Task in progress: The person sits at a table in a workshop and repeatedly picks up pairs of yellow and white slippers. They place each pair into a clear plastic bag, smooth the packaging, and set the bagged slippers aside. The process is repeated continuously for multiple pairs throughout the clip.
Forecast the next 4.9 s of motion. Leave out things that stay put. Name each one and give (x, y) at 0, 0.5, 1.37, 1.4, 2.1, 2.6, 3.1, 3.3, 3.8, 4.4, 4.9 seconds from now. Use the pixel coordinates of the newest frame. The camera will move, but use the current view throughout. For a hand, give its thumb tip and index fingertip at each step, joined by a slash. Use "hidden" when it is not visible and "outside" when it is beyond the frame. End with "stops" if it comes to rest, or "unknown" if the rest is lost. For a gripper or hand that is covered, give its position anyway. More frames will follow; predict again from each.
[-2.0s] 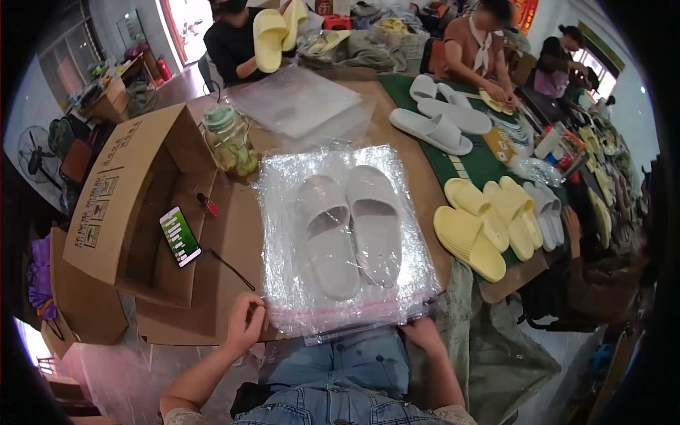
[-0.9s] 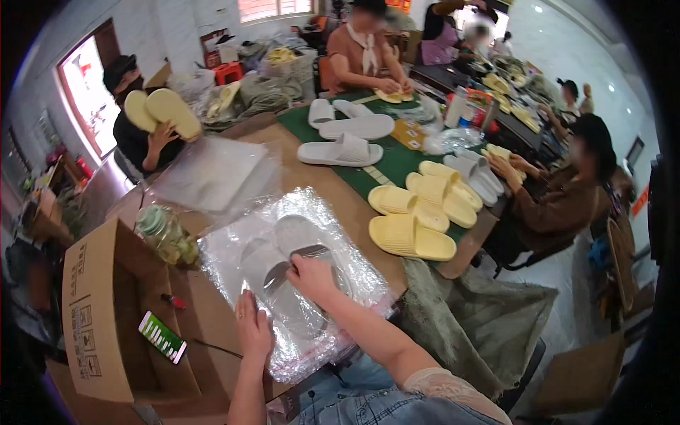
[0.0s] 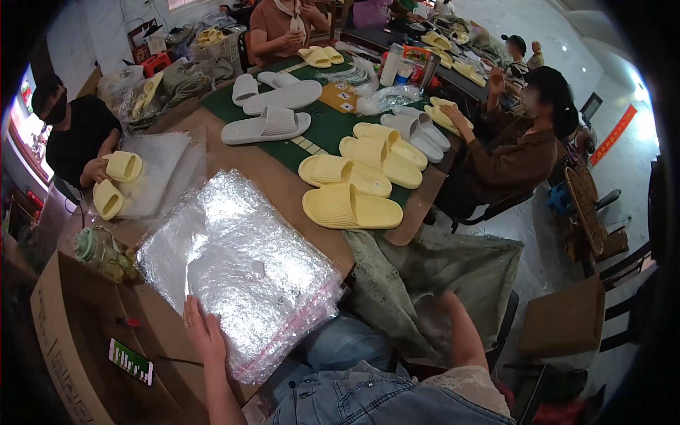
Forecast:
pair of yellow slippers: (348, 194) (348, 194) (335, 198) (340, 200) (327, 325) (284, 311) (242, 271) (242, 281) (242, 281) (259, 281) (460, 253)
clear plastic bag: hidden hidden (229, 278) (229, 278) (225, 273) (225, 286) (228, 293) (235, 282) (232, 281) (243, 277) (466, 261)
right hand: (433, 295)/(437, 294) (427, 243)/(427, 241) (340, 186)/(344, 185) (345, 188)/(349, 187) (344, 319)/(341, 310) (286, 302)/(293, 294) (251, 279)/(246, 254) (302, 329)/(290, 309) (258, 283)/(262, 269) (261, 275)/(272, 269) (464, 245)/(470, 249)

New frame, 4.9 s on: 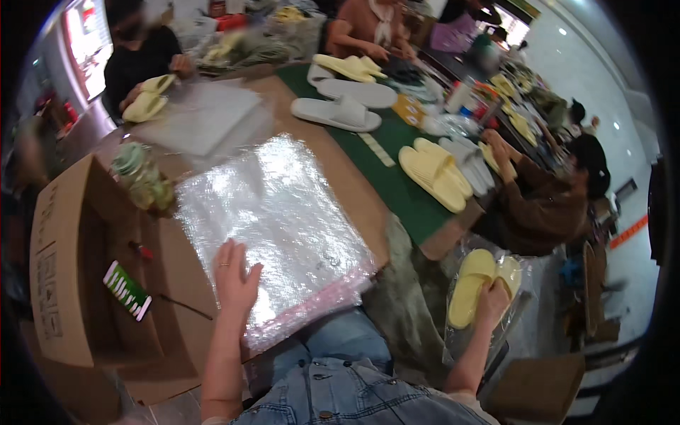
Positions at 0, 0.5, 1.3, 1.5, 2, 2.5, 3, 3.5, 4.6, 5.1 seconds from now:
pair of yellow slippers: (436, 173) (436, 173) (414, 204) (407, 218) (415, 227) (359, 306) (317, 290) (288, 233) stops
left hand: (257, 268)/(242, 248) (250, 267)/(239, 248) (256, 264)/(244, 248) (262, 268)/(250, 249) (291, 284)/(290, 261) (292, 267)/(294, 245) (325, 296)/(335, 271) (322, 318)/(330, 288) (260, 263)/(239, 238) (256, 265)/(236, 239)
right hand: (487, 283)/(490, 289) (454, 255)/(456, 252) (416, 194)/(422, 202) (408, 215)/(417, 218) (421, 225)/(426, 218) (375, 302)/(374, 292) (328, 287)/(331, 280) (288, 230)/(297, 223) (284, 238)/(302, 236) (282, 236)/(297, 232)

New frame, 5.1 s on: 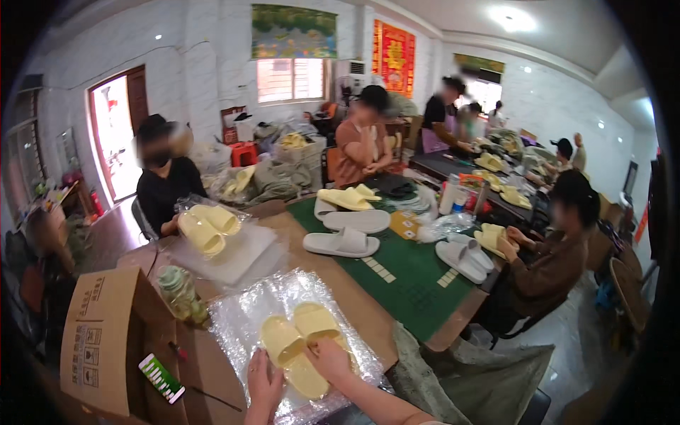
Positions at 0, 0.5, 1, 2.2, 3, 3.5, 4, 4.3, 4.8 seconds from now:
clear plastic bag: (292, 344) (295, 341) (296, 345) (299, 347) (305, 352) stops

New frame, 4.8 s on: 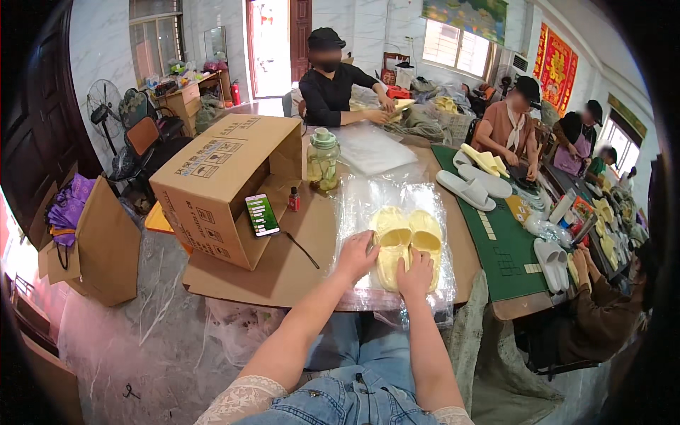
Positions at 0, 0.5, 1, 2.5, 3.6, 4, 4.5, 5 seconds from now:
right hand: (401, 260)/(414, 249) (400, 262)/(414, 248) outside/(569, 370) unknown

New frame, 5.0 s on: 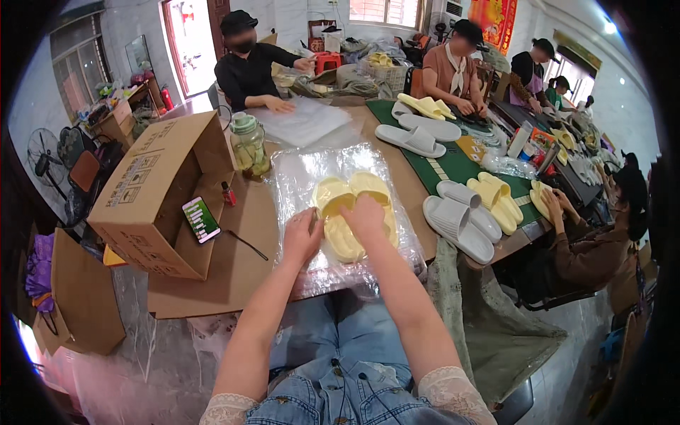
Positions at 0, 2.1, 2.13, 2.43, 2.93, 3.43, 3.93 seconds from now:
pair of white slippers: hidden (464, 245) (467, 247) (449, 246) (409, 258) (332, 243) (383, 212)
left hand: (321, 221)/(313, 209) (339, 264)/(340, 246) (340, 261)/(341, 245) (344, 243)/(346, 237) (352, 259)/(347, 220) (353, 260)/(349, 235) (356, 273)/(356, 238)
right hand: (345, 206)/(359, 206) (470, 241)/(471, 235) (472, 242)/(473, 236) (454, 254)/(454, 240) (419, 273)/(414, 257) (339, 232)/(337, 227) (386, 206)/(391, 206)

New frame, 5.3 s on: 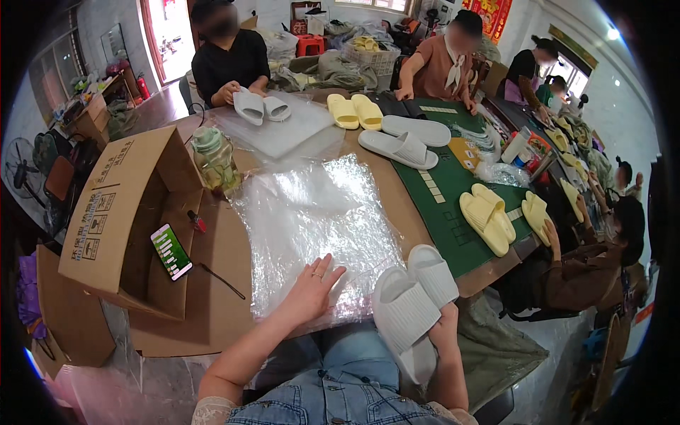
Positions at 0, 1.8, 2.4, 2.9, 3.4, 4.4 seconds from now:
pair of white slippers: (414, 308) (376, 311) (336, 292) (332, 284) (333, 243) (332, 246)
clear plastic bag: (317, 242) (315, 241) (321, 244) (319, 244) (329, 257) (321, 249)
left hand: (330, 297)/(341, 268) (341, 301)/(346, 292) (358, 317)/(368, 306) (345, 312)/(353, 301) (363, 350)/(373, 339) (300, 265)/(288, 234)
right hand: (422, 309)/(423, 294) (377, 325)/(382, 317) (336, 309)/(340, 305) (330, 302)/(334, 298) (329, 244)/(341, 244) (327, 241)/(343, 244)

